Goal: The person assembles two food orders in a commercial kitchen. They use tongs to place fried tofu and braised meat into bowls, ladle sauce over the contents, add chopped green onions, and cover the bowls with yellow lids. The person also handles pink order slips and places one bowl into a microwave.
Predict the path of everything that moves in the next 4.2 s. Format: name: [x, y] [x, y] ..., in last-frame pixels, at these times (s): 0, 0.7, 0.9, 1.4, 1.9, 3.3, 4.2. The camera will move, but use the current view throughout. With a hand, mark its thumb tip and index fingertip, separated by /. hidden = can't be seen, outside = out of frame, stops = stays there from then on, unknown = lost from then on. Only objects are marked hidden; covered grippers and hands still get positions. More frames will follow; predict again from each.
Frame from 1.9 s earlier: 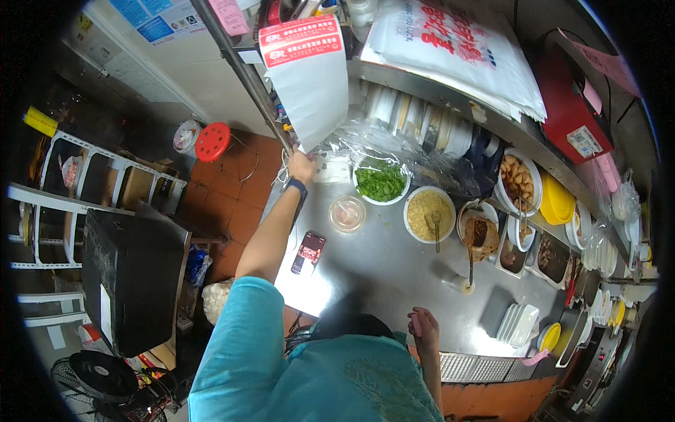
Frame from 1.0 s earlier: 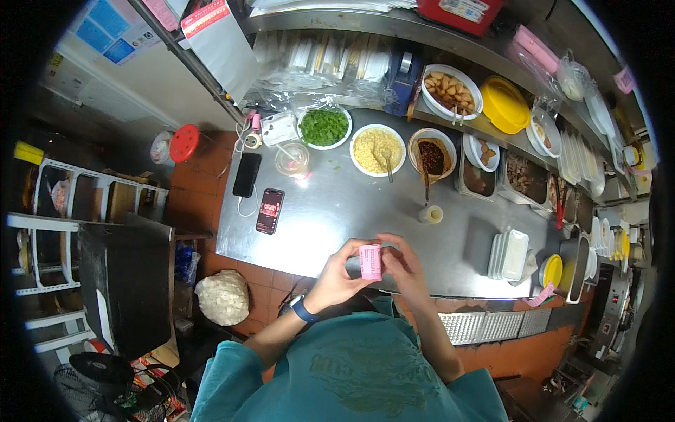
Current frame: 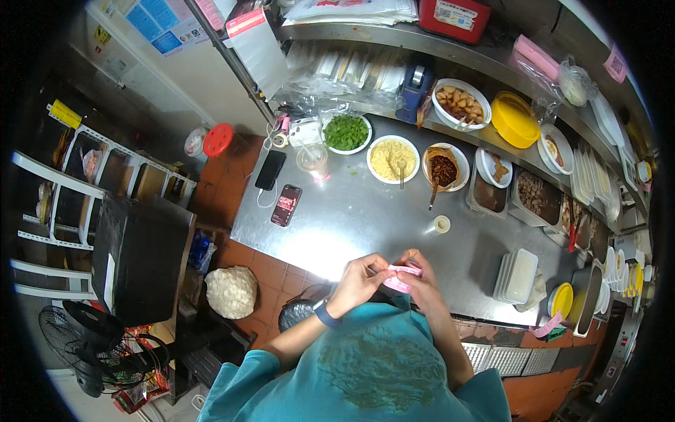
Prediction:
long pink order slip: [401, 279] [403, 269] [405, 265] [416, 260] [405, 271] [385, 150] [367, 162]
left hand: [389, 269]/[386, 268] [363, 256]/[366, 255] [361, 252]/[365, 249] [359, 256]/[368, 254] [426, 241]/[431, 253] [384, 129]/[394, 126] [375, 154]/[385, 139]
right hand: [399, 275]/[402, 264] [434, 274]/[431, 266] [442, 270]/[438, 263] [463, 260]/[461, 257] [454, 246]/[444, 244] [416, 103]/[417, 108] [386, 137]/[390, 128]

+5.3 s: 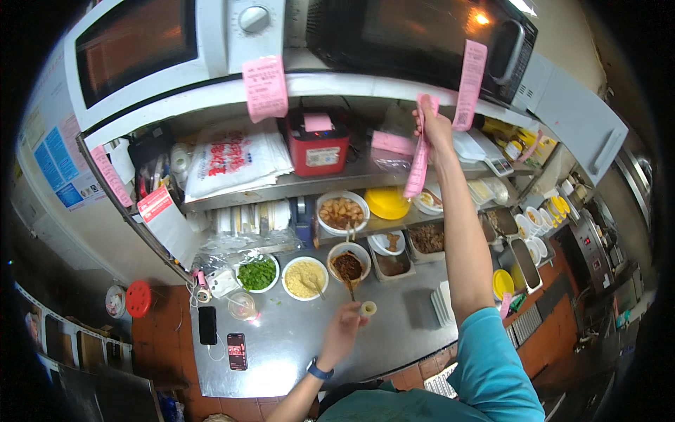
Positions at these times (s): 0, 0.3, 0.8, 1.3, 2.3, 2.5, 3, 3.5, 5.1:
white bowl of fried tofu: [533, 251] [533, 251] [533, 251] [515, 261] [509, 270] [484, 277] [482, 274] [482, 274] [415, 313]
grey cleaning cloth: [475, 297] [475, 297] [475, 297] [475, 297] [494, 278] [487, 292] [473, 290] stops
metal tongs with red handles: [475, 237] [475, 237] [475, 237] [475, 237] [475, 237] [475, 237] [475, 237] [475, 237] [489, 250]
left hand: [355, 314]/[358, 303] [382, 198]/[377, 187] [397, 278]/[394, 278] [461, 313]/[460, 311] [487, 278]/[490, 276] [483, 282]/[486, 279] [466, 287]/[475, 282] [470, 285]/[467, 285] [409, 319]/[409, 312]
right hand: [421, 101]/[415, 118] [406, 182]/[400, 189] [535, 246]/[530, 251] [526, 263]/[528, 267] [524, 273]/[521, 267] [503, 277]/[499, 270] [497, 276]/[493, 268] [500, 273]/[496, 266] [495, 264]/[490, 265]

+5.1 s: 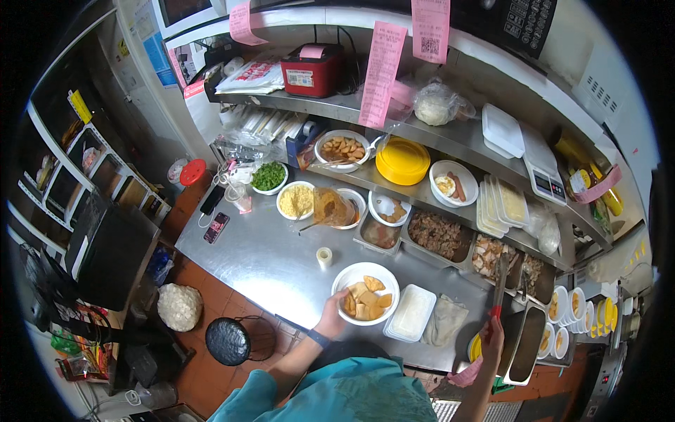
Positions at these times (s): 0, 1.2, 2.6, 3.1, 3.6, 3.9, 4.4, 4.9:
white bowl of fried tofu: [365, 294] [358, 279] [365, 275] [362, 275] [353, 283] [421, 305] [462, 340] [483, 346]
metal tongs with red handles: [498, 295] [404, 213] [396, 242] [401, 289] [527, 365] [534, 373] [521, 367] [535, 370]
left hand: [346, 290]/[356, 287] [342, 272]/[352, 270] [350, 267]/[359, 268] [343, 268]/[352, 267] [338, 275]/[348, 273] [410, 298]/[415, 293] [458, 331]/[458, 326] [477, 334]/[477, 332]
right hand: [495, 318]/[490, 315] [411, 230]/[415, 225] [408, 259]/[409, 261] [412, 309]/[410, 308] [515, 389]/[513, 385] [530, 393]/[528, 395] [527, 384]/[525, 385] [541, 396]/[541, 387]

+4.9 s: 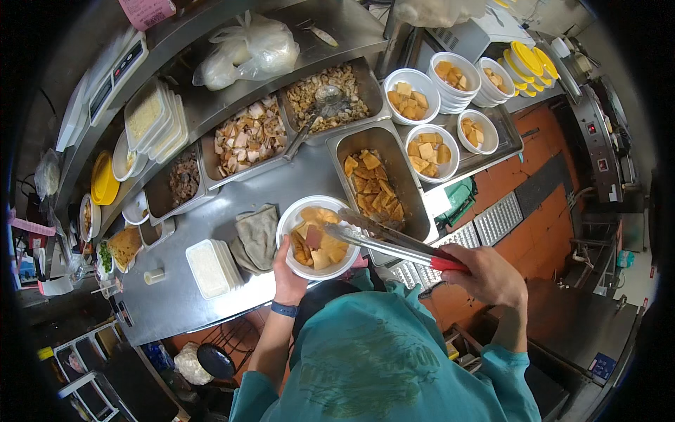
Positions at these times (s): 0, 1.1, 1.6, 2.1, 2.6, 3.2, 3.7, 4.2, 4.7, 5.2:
white bowl of fried tofu: [319, 237] [323, 233] [313, 238] [316, 231] [320, 231] [321, 238] [324, 232] [318, 234] [299, 236] [290, 229]
metal tongs with red handles: [399, 245] [386, 244] [382, 183] [406, 190] [414, 216] [398, 204] [390, 238] [355, 261] [399, 212] [396, 220]
left hand: [285, 237]/[299, 226] [289, 230]/[305, 220] [278, 237]/[296, 226] [283, 229]/[299, 219] [286, 228]/[304, 219] [289, 235]/[307, 225] [292, 228]/[307, 219] [284, 232]/[300, 222] [268, 241]/[282, 227] [256, 237]/[272, 221]
right hand: [455, 275]/[450, 255] [435, 275]/[430, 262] [396, 201]/[402, 201] [430, 222]/[428, 219] [434, 243]/[438, 242] [418, 222]/[425, 220] [429, 274]/[427, 270] [401, 284]/[400, 261] [440, 255]/[438, 238] [402, 226]/[415, 205]

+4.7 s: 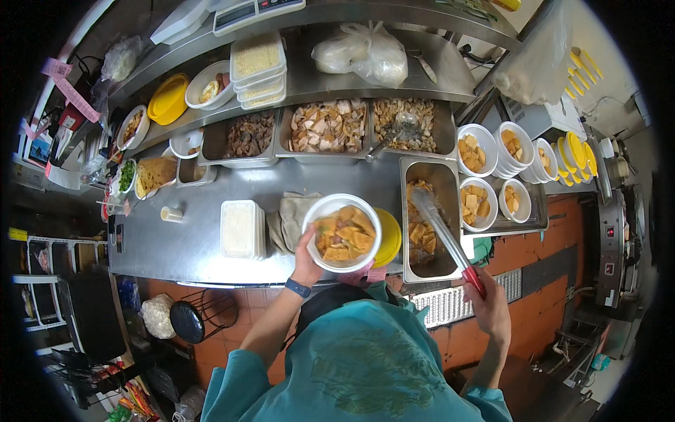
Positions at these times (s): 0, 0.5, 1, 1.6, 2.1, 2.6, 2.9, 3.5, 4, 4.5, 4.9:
white bowl of fried tofu: [342, 232] [339, 221] [327, 221] [336, 215] [345, 208] [352, 210] [330, 214] [310, 214] [309, 207] [312, 205] [318, 189]
metal tongs with red handles: [447, 238] [432, 249] [433, 251] [433, 251] [433, 251] [433, 251] [433, 251] [430, 239] [358, 176] [320, 135] [330, 149]
metal ladle: [397, 131] [397, 131] [408, 137] [416, 141] [413, 135] [421, 138] [431, 137] [420, 133] stops
left hand: [313, 225]/[328, 218] [306, 216]/[324, 209] [296, 217]/[311, 208] [307, 209]/[323, 202] [317, 202]/[333, 197] [325, 202]/[341, 196] [303, 208]/[318, 201] [286, 207]/[302, 203] [285, 196]/[303, 196] [288, 195]/[304, 193] [296, 181]/[311, 181]
right hand: [466, 287]/[467, 273] [434, 256]/[450, 242] [410, 142]/[412, 149] [438, 160]/[442, 168] [455, 171]/[447, 175] [464, 181]/[457, 162] [469, 194]/[466, 177] [438, 264]/[455, 252] [389, 208]/[409, 210] [334, 148]/[352, 151] [353, 154]/[356, 167]

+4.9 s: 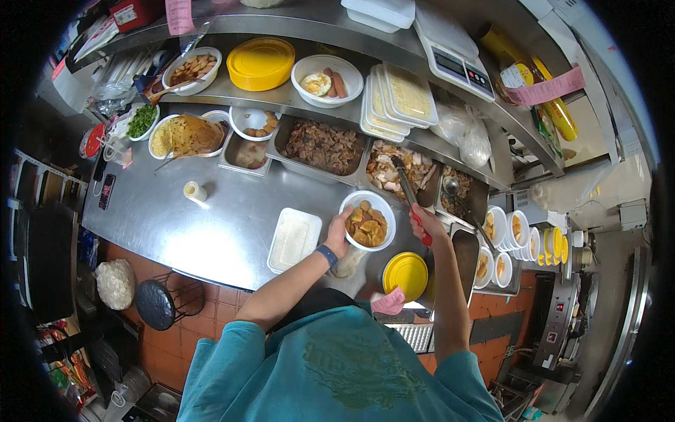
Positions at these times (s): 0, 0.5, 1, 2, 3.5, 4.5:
metal tongs with red handles: [409, 197] [409, 243] [403, 255] [426, 198] [388, 254] [418, 190]
right hand: [414, 203]/[411, 215] [420, 267]/[415, 276] [418, 283]/[426, 280] [441, 217]/[444, 221] [414, 280]/[423, 277] [424, 211]/[431, 215]

